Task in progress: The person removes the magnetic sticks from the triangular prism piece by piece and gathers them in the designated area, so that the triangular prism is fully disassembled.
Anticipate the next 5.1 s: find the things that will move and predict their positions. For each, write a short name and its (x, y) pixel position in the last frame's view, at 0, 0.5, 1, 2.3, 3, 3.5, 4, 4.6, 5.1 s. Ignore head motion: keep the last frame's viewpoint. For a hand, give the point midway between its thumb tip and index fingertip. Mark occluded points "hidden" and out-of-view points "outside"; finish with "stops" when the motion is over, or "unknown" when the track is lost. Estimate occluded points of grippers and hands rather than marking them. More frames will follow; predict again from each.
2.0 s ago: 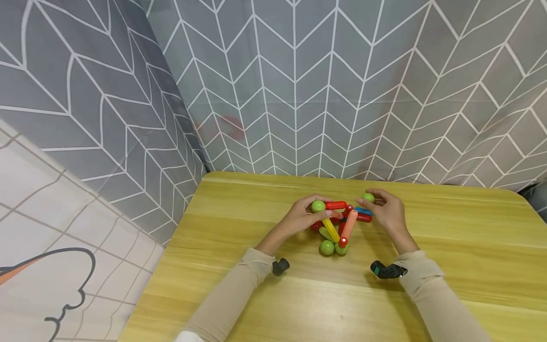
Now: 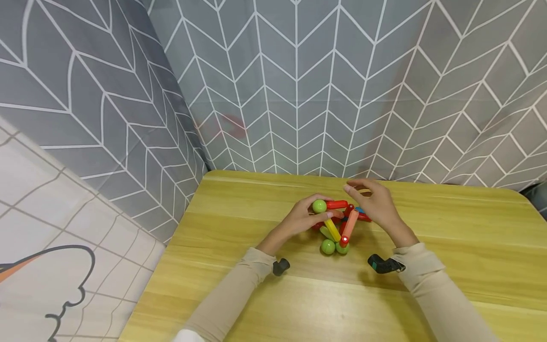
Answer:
short red magnetic stick: (337, 204) (337, 204) (336, 204) (338, 204) (340, 200) (372, 189) (391, 206) (387, 214) (383, 221)
right hand: (345, 185) (328, 203) (326, 205) (325, 208) (328, 202) (361, 186) (385, 201) (383, 212) (381, 219)

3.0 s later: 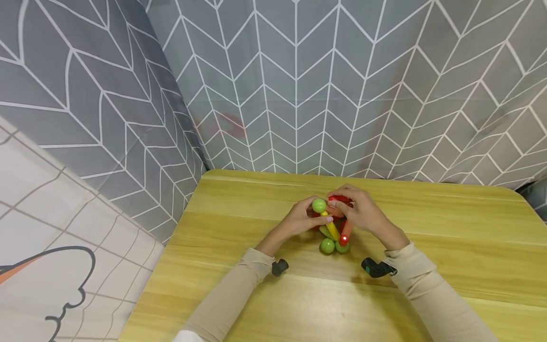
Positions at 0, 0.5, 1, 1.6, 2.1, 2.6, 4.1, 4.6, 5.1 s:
short red magnetic stick: (339, 199) (372, 188) (390, 205) (387, 213) (382, 220) (374, 224) stops
long pink magnetic stick: (347, 226) (347, 226) (347, 226) (347, 226) (347, 226) (347, 226) (347, 226) (350, 220) (352, 215)
right hand: (328, 201) (360, 185) (384, 200) (382, 211) (380, 218) (375, 222) (377, 203) (349, 200) (327, 207)

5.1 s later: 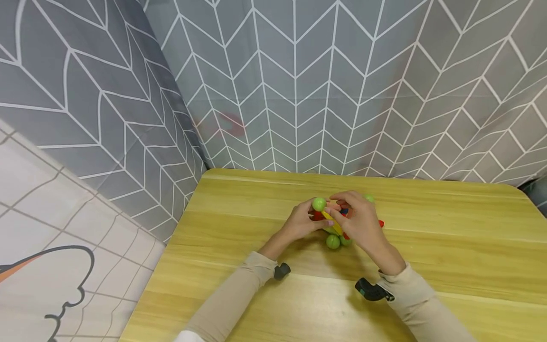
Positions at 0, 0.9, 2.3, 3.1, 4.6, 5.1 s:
green magnetic ball: (319, 203) (321, 207) (321, 207) (324, 201) (391, 201) (387, 206)
right hand: (327, 206) (315, 208) (314, 208) (315, 201) (389, 200) (384, 205)

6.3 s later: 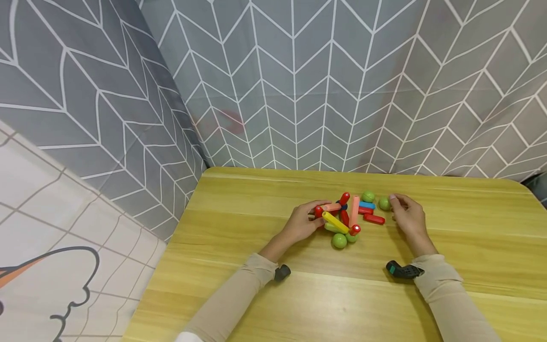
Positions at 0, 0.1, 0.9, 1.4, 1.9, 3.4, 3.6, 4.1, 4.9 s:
long pink magnetic stick: (355, 211) (355, 211) (355, 211) (355, 211) (355, 211) (367, 221) (369, 223) (370, 227) (372, 232)
right hand: (391, 194) (391, 195) (388, 198) (383, 192) (360, 193) (368, 214) (368, 221) (361, 231) (362, 234)

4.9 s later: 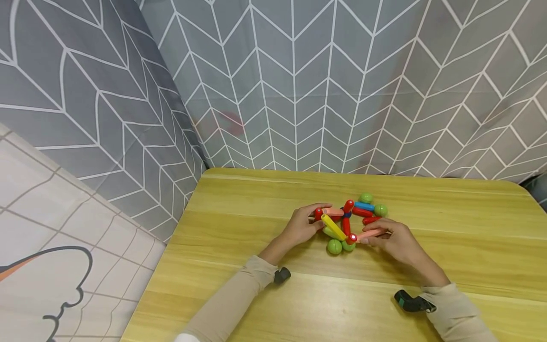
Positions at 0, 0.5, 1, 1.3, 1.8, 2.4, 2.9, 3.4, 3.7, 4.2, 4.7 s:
long pink magnetic stick: (372, 234) (374, 236) (378, 232) (383, 230) stops
right hand: (362, 235) (366, 237) (369, 230) (378, 227) (379, 230) (381, 229) (382, 227) (382, 228) (383, 227) (361, 220) (326, 231)

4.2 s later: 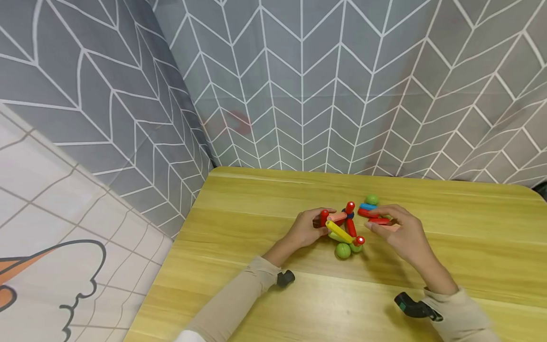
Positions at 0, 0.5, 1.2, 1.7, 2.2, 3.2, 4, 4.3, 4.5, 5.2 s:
long yellow magnetic stick: (339, 232) (334, 228) (332, 232) (333, 240) (343, 243) (360, 242) (359, 248) (359, 249) (362, 249) (383, 235)
right hand: (367, 220) (331, 231) (331, 235) (333, 243) (342, 246) (350, 244) (351, 245) (349, 246) (349, 245) (370, 233)

